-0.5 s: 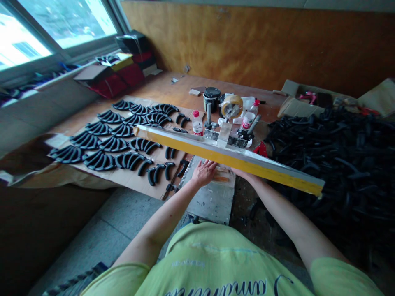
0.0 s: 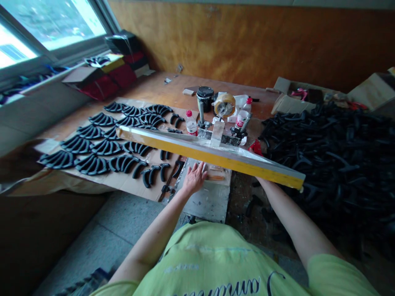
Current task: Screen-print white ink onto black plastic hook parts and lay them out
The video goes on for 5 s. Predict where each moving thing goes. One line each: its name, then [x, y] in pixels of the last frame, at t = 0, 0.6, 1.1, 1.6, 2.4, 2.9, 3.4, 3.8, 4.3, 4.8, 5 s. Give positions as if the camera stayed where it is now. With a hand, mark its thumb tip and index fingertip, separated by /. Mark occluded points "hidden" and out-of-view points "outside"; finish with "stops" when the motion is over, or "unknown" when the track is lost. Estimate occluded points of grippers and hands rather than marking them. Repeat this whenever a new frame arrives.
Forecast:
red tape dispenser: [257, 149] [270, 182] [248, 228] [240, 227] [255, 210] [274, 179] [264, 141] [259, 145] stops
strip of clear tape: hidden hidden hidden [210, 193] [203, 199] [215, 223] [213, 211] [219, 213] [221, 227] [213, 220] [210, 214]
left hand: [206, 173]/[206, 166] [208, 175]/[208, 168] [221, 186]/[226, 194] [216, 190]/[214, 195] [190, 196]/[191, 192] [204, 217]/[207, 213] [198, 213]/[201, 209] [205, 211]/[209, 208] [205, 221]/[207, 216] [194, 218]/[193, 209] [192, 215]/[191, 207]

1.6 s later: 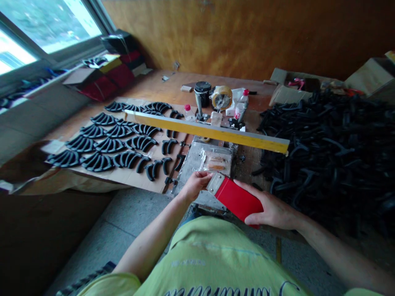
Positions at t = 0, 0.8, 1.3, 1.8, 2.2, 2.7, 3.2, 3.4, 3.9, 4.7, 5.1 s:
red tape dispenser: [238, 200] [251, 187] [269, 161] [260, 128] [254, 129] stops
strip of clear tape: [210, 178] [203, 181] [215, 198] [212, 188] [218, 189] [220, 201] [213, 198] [211, 194] [217, 183] [220, 176] [219, 175]
left hand: [215, 174]/[214, 180] [191, 179]/[192, 177] [204, 193]/[207, 190] [199, 189]/[202, 186] [205, 188]/[208, 185] [205, 196]/[207, 193] [195, 195]/[194, 188] [193, 193]/[192, 186] [195, 183]/[185, 172] [210, 182]/[204, 180] [209, 182]/[204, 177]
right hand: [247, 222]/[237, 182] [254, 201]/[248, 173] [256, 166]/[264, 148] [248, 135]/[253, 126] [246, 146]/[241, 146] [259, 236]/[231, 201] [239, 209]/[226, 192] [221, 204]/[220, 187] [239, 185]/[237, 183] [234, 168]/[240, 169] [233, 167]/[238, 169]

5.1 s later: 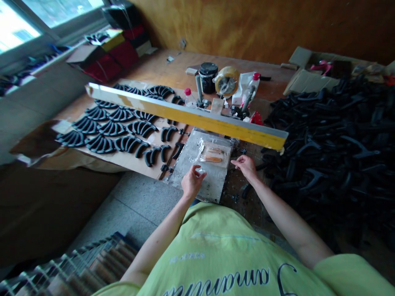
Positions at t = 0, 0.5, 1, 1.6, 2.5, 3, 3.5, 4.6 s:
strip of clear tape: [216, 167] [215, 165] [216, 166] [213, 166] [216, 166] [214, 166] [212, 167] [208, 164]
right hand: [231, 160]/[237, 163] [229, 159]/[233, 163] [230, 160]/[234, 160] [222, 165]/[220, 165] [233, 161]/[235, 157] [230, 162]/[230, 158] [223, 168]/[228, 159] [217, 166]/[220, 164]

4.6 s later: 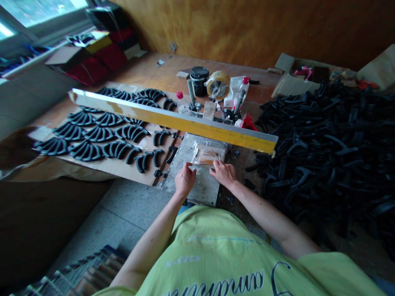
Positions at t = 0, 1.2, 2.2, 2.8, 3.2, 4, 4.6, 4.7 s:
left hand: [195, 171]/[193, 166] [199, 175]/[198, 167] [197, 176]/[198, 170] [195, 169]/[191, 159] stops
right hand: [212, 168]/[215, 166] [214, 174]/[215, 173] [219, 176]/[217, 177] [223, 158]/[225, 151] [220, 164]/[222, 156] [241, 152]/[241, 145] [237, 136]/[244, 123] [237, 135]/[244, 122]

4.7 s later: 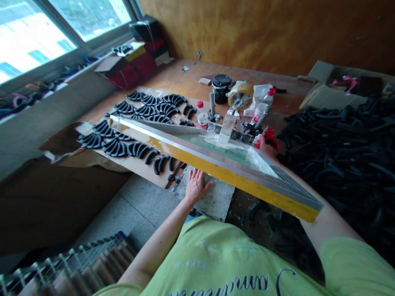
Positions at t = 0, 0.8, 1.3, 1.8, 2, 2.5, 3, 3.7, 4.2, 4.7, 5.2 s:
red tape dispenser: [269, 139] [269, 242] [258, 267] [270, 252] [271, 228] [285, 181] [278, 129] [271, 135] stops
strip of clear tape: hidden hidden hidden [203, 195] [200, 187] [225, 206] [225, 208] [224, 211] [207, 182] [205, 171] [207, 170]
left hand: [211, 182]/[207, 170] [222, 186]/[231, 189] [227, 204]/[223, 205] [183, 170]/[181, 170] [185, 176]/[184, 175] [212, 206]/[214, 206] [201, 195]/[199, 194] [214, 209]/[212, 209] [203, 173]/[198, 167] [205, 166]/[201, 158] [206, 166]/[203, 157]
right hand: [256, 149]/[264, 136] [286, 256]/[267, 209] [276, 287]/[248, 233] [285, 273]/[261, 217] [274, 243]/[260, 203] [270, 194]/[271, 170] [267, 136]/[278, 122] [240, 227]/[230, 194] [214, 198]/[210, 189] [210, 183]/[209, 175] [210, 182]/[209, 175]

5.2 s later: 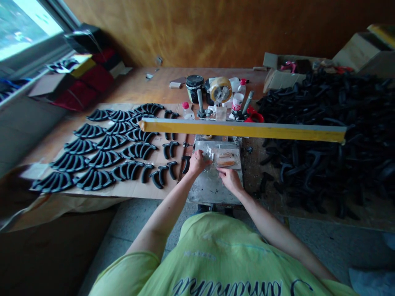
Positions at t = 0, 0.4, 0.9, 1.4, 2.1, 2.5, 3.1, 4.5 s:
left hand: [209, 161]/[204, 154] [208, 160]/[201, 151] [211, 161]/[209, 160] [214, 169]/[210, 161] [214, 169]/[211, 161] [214, 169]/[211, 160] [214, 170]/[210, 153] [215, 165]/[211, 150]
right hand: [220, 173]/[216, 168] [220, 174]/[217, 168] [220, 174]/[216, 168] [221, 173]/[217, 163] [223, 179]/[216, 174] [232, 178]/[228, 173] [239, 158]/[242, 149] [240, 159]/[239, 151]

